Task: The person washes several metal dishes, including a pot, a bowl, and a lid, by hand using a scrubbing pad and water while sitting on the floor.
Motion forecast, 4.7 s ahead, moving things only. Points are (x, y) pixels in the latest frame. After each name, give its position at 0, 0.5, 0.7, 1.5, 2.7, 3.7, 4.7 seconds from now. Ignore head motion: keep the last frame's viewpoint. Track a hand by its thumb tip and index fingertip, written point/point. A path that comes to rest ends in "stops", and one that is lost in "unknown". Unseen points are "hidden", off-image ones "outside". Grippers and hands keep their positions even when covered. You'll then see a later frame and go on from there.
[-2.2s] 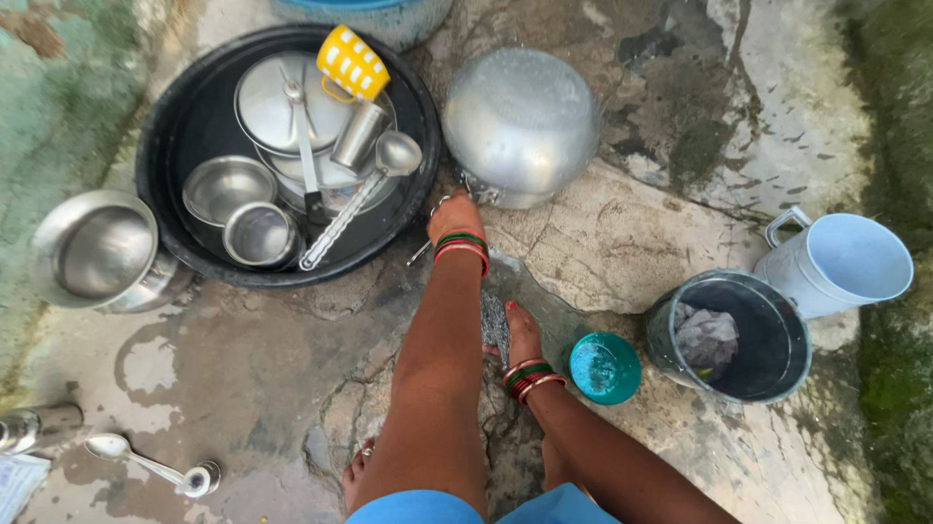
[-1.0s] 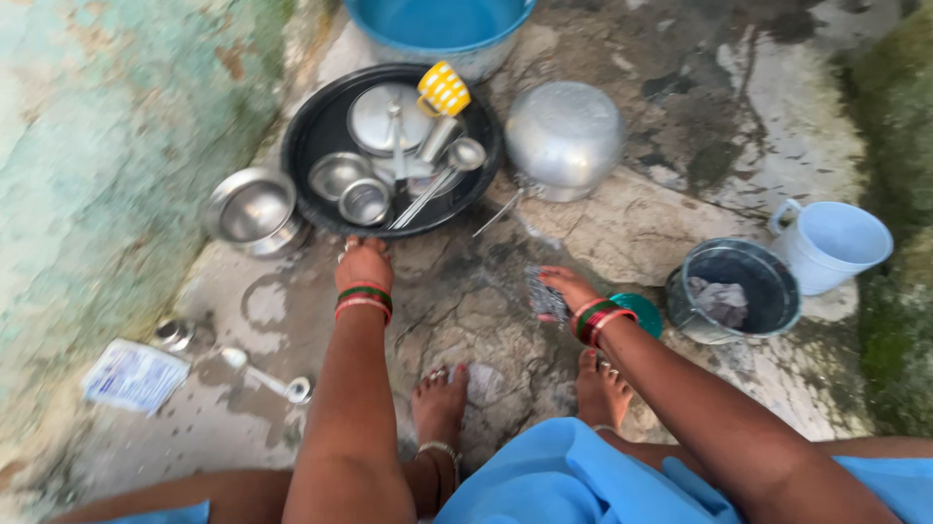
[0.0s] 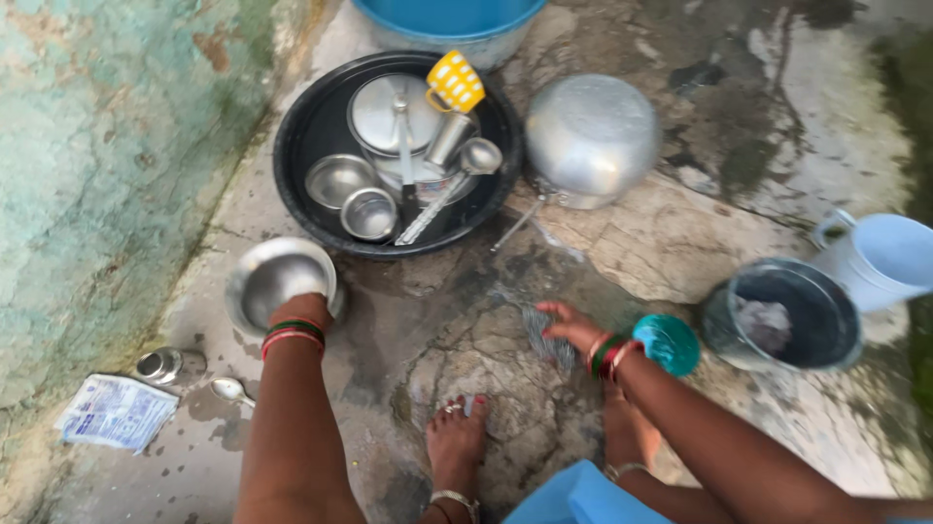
small steel pot with flared rim: (283, 287) (512, 334) (570, 295) (545, 287) (563, 315) (547, 309) (561, 320)
steel wool scrubber: (545, 335) (664, 327) (662, 339) hidden hidden hidden hidden
left hand: (322, 314)/(323, 306) (510, 355)/(511, 332) (555, 325)/(559, 325) (531, 325)/(516, 290) (552, 286)/(567, 270) (554, 276)/(555, 264) (573, 280)/(575, 276)
right hand: (546, 325)/(539, 306) (669, 333)/(658, 313) (667, 352)/(667, 325) (667, 318)/(664, 319) (520, 324)/(515, 311) (541, 315)/(534, 304) (575, 344)/(564, 332)

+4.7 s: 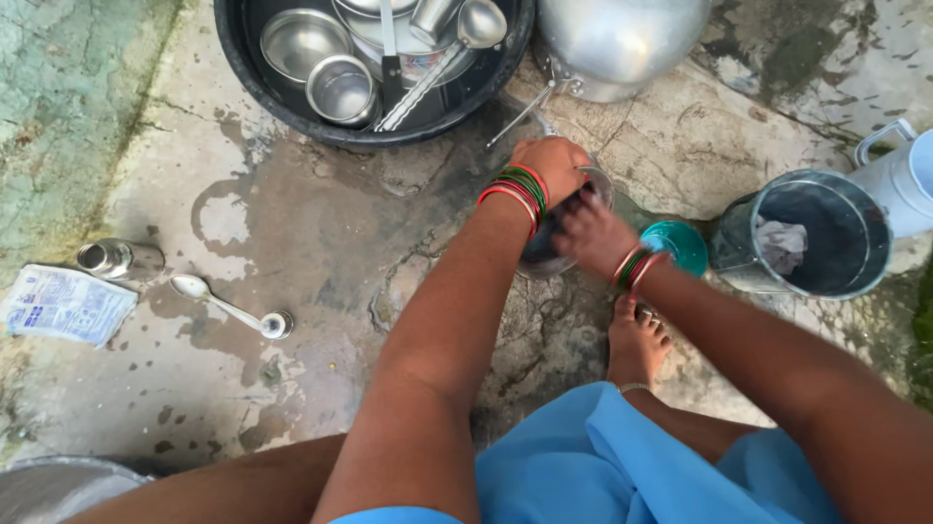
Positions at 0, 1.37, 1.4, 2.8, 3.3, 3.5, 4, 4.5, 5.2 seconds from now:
small steel pot with flared rim: (561, 223) (543, 210) (542, 208) (525, 219) (530, 222) (535, 214) (520, 208) (529, 219) (529, 210)
left hand: (581, 177)/(583, 173) (550, 172)/(569, 165) (550, 174)/(568, 166) (535, 174)/(559, 166) (543, 180)/(564, 173) (533, 175)/(557, 165) (524, 171)/(545, 151) (536, 171)/(557, 168) (541, 192)/(563, 176)
right hand: (573, 250)/(562, 237) (496, 259)/(503, 247) (494, 261)/(500, 249) (543, 246)/(525, 231) (540, 240)/(530, 233) (495, 259)/(497, 249) (483, 245)/(482, 223) (521, 254)/(513, 240) (490, 263)/(486, 235)

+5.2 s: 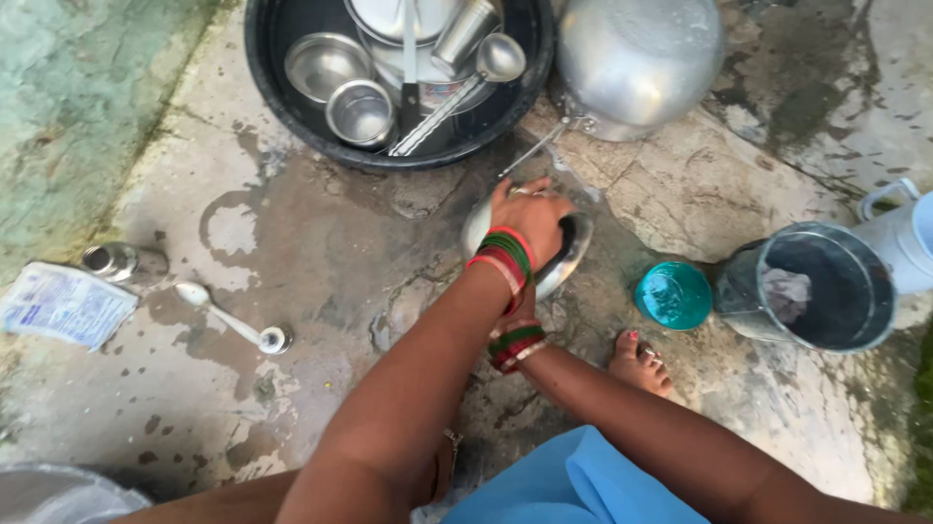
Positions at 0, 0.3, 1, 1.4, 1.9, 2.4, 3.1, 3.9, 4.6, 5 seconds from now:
left hand: (546, 226)/(568, 212) (544, 199)/(562, 191) (540, 221)/(563, 200) (555, 211)/(569, 209) (554, 217)/(570, 210) (555, 219)/(567, 211) (554, 220)/(567, 210) (562, 226)/(569, 217) (547, 216)/(557, 206) (542, 227)/(557, 211)
right hand: (492, 292)/(489, 264) (553, 264)/(536, 249) (499, 277)/(496, 255) (526, 280)/(512, 256) (535, 254)/(531, 240) (531, 259)/(523, 235) (503, 268)/(500, 257) (492, 297)/(492, 267) (521, 279)/(524, 267) (535, 292)/(528, 286)

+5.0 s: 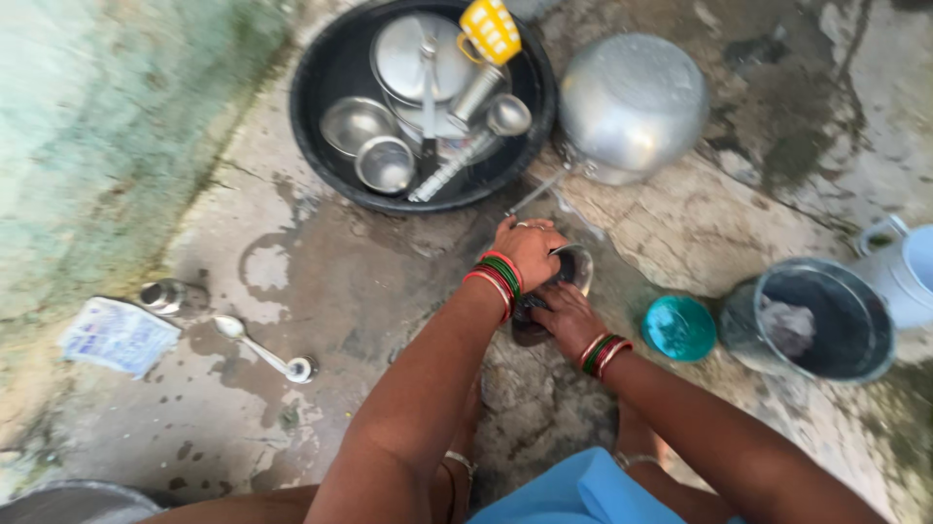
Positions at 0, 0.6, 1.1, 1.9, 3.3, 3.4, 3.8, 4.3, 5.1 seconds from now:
small steel pot with flared rim: (545, 288) (533, 285) (529, 281) (529, 270) (528, 269) (529, 272) (531, 266) (541, 270) (542, 280)
left hand: (548, 260)/(562, 245) (549, 247)/(559, 237) (544, 245)/(553, 236) (546, 258)/(563, 247) (532, 245)/(546, 228) (535, 246)/(550, 231) (538, 249)/(556, 232) (546, 242)/(565, 232) (545, 251)/(564, 237)
right hand: (545, 322)/(537, 317) (539, 320)/(516, 293) (543, 299)/(527, 275) (495, 313)/(495, 284) (482, 328)/(482, 298) (479, 325)/(484, 295) (491, 315)/(490, 294) (493, 317)/(498, 297) (537, 327)/(524, 309)

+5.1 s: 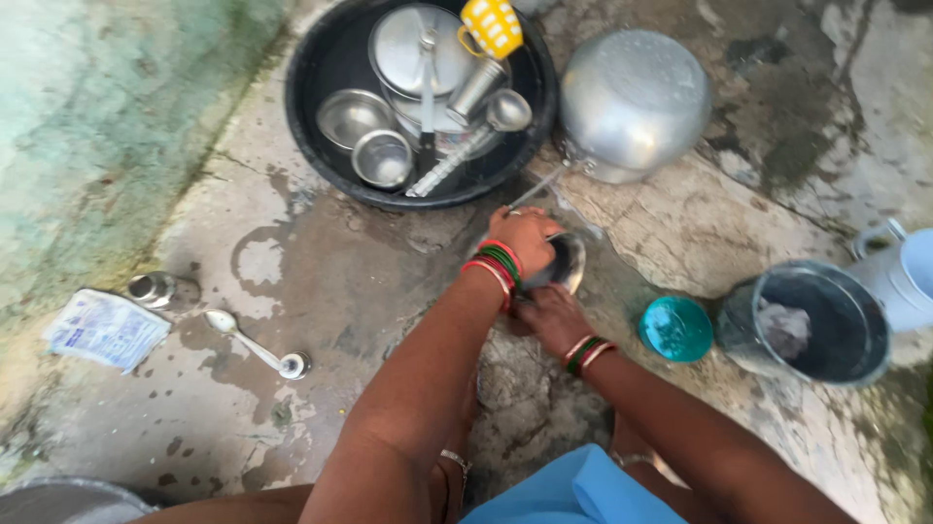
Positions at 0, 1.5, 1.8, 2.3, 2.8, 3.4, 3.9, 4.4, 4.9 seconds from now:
small steel pot with flared rim: (536, 274) (535, 272) (536, 272) (531, 271) (517, 258) (521, 257) (542, 272) stops
steel wool scrubber: hidden hidden (539, 278) (521, 264) (503, 251) hidden hidden hidden hidden
left hand: (540, 244)/(559, 230) (541, 244)/(566, 234) (541, 233)/(563, 226) (549, 237)/(561, 229) (479, 155)/(471, 157) (522, 217)/(528, 191) (559, 235)/(563, 223) (561, 233)/(560, 224) (546, 215)/(542, 210)
right hand: (531, 320)/(518, 302) (526, 319)/(513, 307) (552, 300)/(539, 289) (534, 289)/(526, 267) (507, 280)/(501, 275) (510, 270)/(502, 269) (533, 291)/(532, 283) (518, 303)/(522, 302) (504, 246)/(506, 246)

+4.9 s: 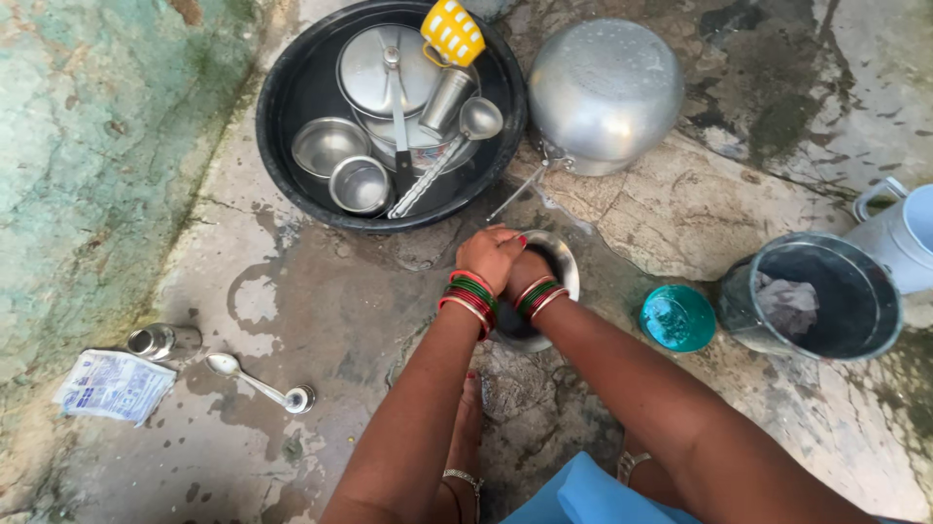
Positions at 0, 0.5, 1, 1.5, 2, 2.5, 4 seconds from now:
right hand: (490, 270)/(493, 270) (480, 295)/(474, 290) (488, 287)/(489, 287) (503, 254)/(490, 254) (495, 307)/(492, 311) (508, 311)/(509, 310) (527, 292)/(515, 279)

